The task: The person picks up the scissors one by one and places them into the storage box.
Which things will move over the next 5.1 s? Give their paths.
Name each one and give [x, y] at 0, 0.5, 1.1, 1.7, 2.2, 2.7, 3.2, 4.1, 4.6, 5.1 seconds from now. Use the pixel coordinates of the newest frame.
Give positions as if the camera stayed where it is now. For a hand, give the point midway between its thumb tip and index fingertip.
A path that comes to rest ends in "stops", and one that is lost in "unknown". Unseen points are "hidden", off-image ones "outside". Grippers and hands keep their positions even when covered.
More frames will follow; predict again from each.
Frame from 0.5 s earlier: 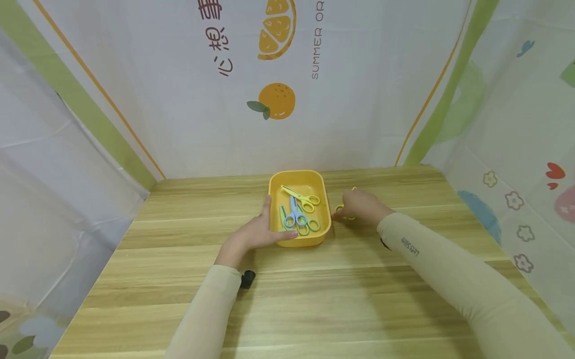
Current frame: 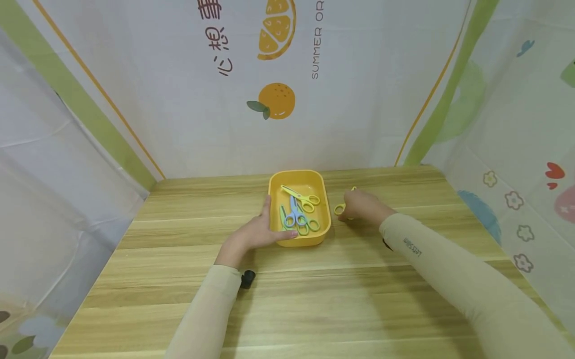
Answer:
right hand: [340, 216] [353, 213] [348, 218] [345, 219] [346, 219] [345, 218] [345, 218] [345, 219] [346, 218] [344, 212]

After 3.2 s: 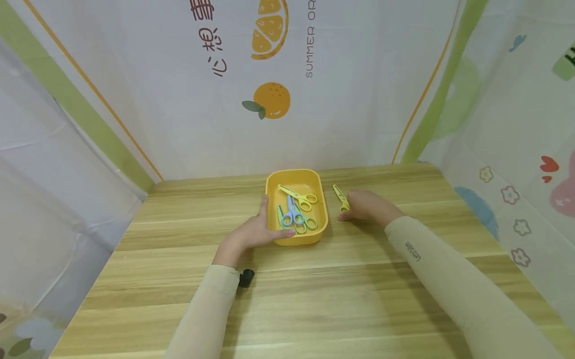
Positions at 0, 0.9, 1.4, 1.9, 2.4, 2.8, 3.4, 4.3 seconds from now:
yellow craft scissors: [342, 199] [342, 199] [343, 200] [341, 193] [329, 180] [317, 186] [303, 202] [295, 201]
right hand: [342, 217] [342, 217] [343, 216] [340, 210] [327, 195] [317, 203] [313, 211] [302, 215]

